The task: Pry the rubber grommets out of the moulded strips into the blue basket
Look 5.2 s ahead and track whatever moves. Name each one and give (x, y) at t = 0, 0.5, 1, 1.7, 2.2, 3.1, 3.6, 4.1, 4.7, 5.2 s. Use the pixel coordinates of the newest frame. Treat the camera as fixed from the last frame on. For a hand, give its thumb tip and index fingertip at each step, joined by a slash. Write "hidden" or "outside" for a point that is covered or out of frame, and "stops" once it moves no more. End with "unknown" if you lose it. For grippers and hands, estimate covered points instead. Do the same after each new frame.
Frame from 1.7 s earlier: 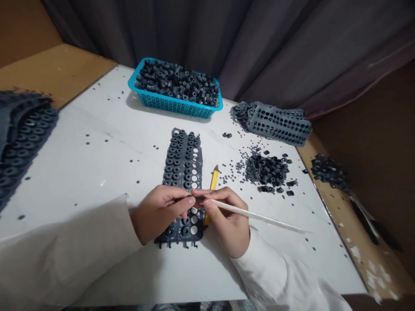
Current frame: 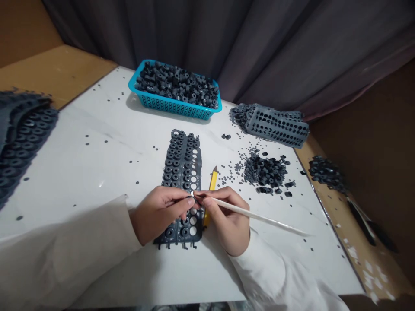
white-handled craft knife: (253, 215) (253, 204) (258, 217) (255, 218) (257, 224) (257, 221) (259, 227) (261, 229) (263, 236) (264, 238)
small black rubber grommet: (195, 200) (194, 200) (194, 198) (189, 190) (190, 193) (195, 196) stops
left hand: (192, 199)/(190, 215) (193, 204)/(200, 201) (197, 202)/(198, 208) (188, 187)/(196, 213) (189, 189)/(189, 216) (195, 197)/(192, 190) (192, 196)/(191, 195) (195, 199)/(193, 206) stops
right hand: (205, 199)/(205, 199) (217, 192)/(218, 194) (210, 202)/(212, 202) (203, 205)/(204, 205) (204, 205)/(206, 205) (206, 200)/(208, 201) (208, 204)/(208, 206) (207, 208)/(210, 210) stops

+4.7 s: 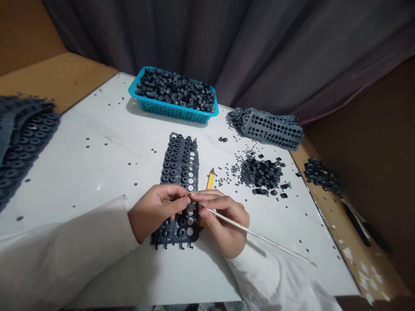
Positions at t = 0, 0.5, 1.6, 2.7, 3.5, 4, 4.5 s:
white-handled craft knife: (255, 234) (256, 236) (257, 243) (266, 187) (225, 197) hidden hidden
yellow-handled craft knife: (209, 188) (209, 188) (209, 188) (209, 188) (209, 188) (204, 204) (222, 197)
small black rubber grommet: (192, 198) (192, 199) (190, 198) (186, 147) hidden hidden hidden
left hand: (191, 199)/(190, 206) (191, 199)/(191, 206) (190, 199)/(185, 195) (191, 149)/(186, 151) (192, 114)/(183, 115) (165, 88)/(166, 84) (140, 80)/(141, 76)
right hand: (200, 210)/(204, 210) (202, 210)/(203, 210) (201, 210)/(203, 210) (233, 169)/(228, 173) (231, 172)/(221, 169) (208, 185)/(207, 193) (221, 181)/(220, 186)

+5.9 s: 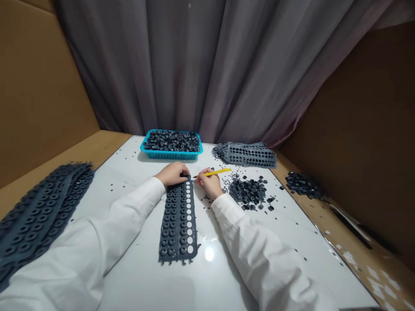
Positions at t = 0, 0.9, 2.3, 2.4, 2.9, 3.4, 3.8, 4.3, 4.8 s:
right hand: (200, 176)/(202, 175) (197, 179)/(198, 179) (197, 178)/(197, 179) (197, 178)/(198, 179) (198, 178)/(199, 178) (198, 178)/(198, 179) (197, 178)/(198, 179) (197, 178)/(197, 179) (205, 168)/(206, 169)

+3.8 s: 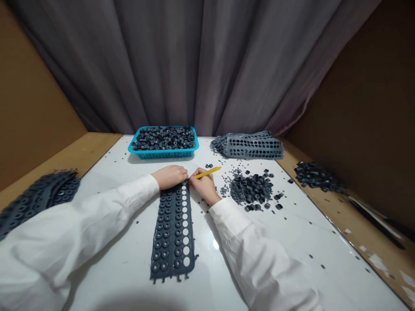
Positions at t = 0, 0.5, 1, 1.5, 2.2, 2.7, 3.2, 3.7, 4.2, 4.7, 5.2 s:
yellow-handled craft knife: (206, 173) (205, 173) (216, 171) (220, 192) (254, 184) (165, 171) (220, 260) (216, 262) (214, 258) (216, 251) (216, 266)
dark moulded rubber grommet strip: (173, 224) (173, 224) (173, 220) (174, 181) (165, 240) (160, 229) (160, 220) stops
left hand: (184, 178)/(182, 181) (183, 177)/(184, 180) (184, 176)/(189, 170) (172, 144)/(168, 148) (109, 259)/(114, 255) (152, 271)/(134, 292) (168, 272)/(173, 260) (172, 267)/(178, 260) (175, 261)/(174, 261) (169, 269)/(174, 256) (171, 265)/(173, 259)
right hand: (193, 178)/(193, 180) (192, 178)/(193, 179) (200, 167)/(201, 167) (212, 221)/(202, 200) (229, 200)/(236, 185) (164, 161)/(171, 154) (197, 244)/(191, 254) (188, 257)/(196, 271) (191, 257)/(196, 271) (187, 261)/(188, 251) (184, 276)/(188, 273)

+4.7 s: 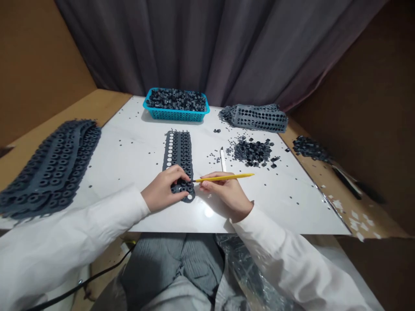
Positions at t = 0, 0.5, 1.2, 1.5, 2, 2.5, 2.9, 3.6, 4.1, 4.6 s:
yellow-handled craft knife: (225, 177) (224, 186) (225, 189) (226, 193) (225, 204) (225, 186) (224, 187) (225, 204) (223, 217) (225, 182)
left hand: (187, 191)/(190, 183) (187, 190)/(188, 187) (189, 189)/(188, 190) stops
right hand: (203, 181)/(202, 178) (199, 192)/(202, 191) (200, 193)/(202, 192) (201, 194)/(201, 194) (203, 192)/(198, 193) (201, 191)/(200, 190) (200, 191)/(199, 190) (200, 195)/(195, 195) (198, 195)/(191, 194) (201, 185)/(201, 184)

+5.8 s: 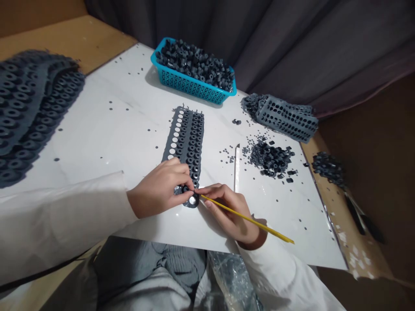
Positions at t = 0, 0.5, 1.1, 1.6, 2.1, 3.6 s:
yellow-handled craft knife: (243, 217) (244, 199) (239, 201) (238, 199) (237, 200) (241, 176)
left hand: (192, 190)/(191, 193) (193, 194)/(195, 191) (190, 193)/(191, 194) (193, 191)/(190, 196) (194, 170)/(192, 172) (197, 170)/(203, 174)
right hand: (207, 204)/(207, 203) (211, 192)/(219, 197) (209, 193)/(217, 200) (210, 193)/(218, 200) (210, 194)/(217, 199) (212, 174)/(220, 179)

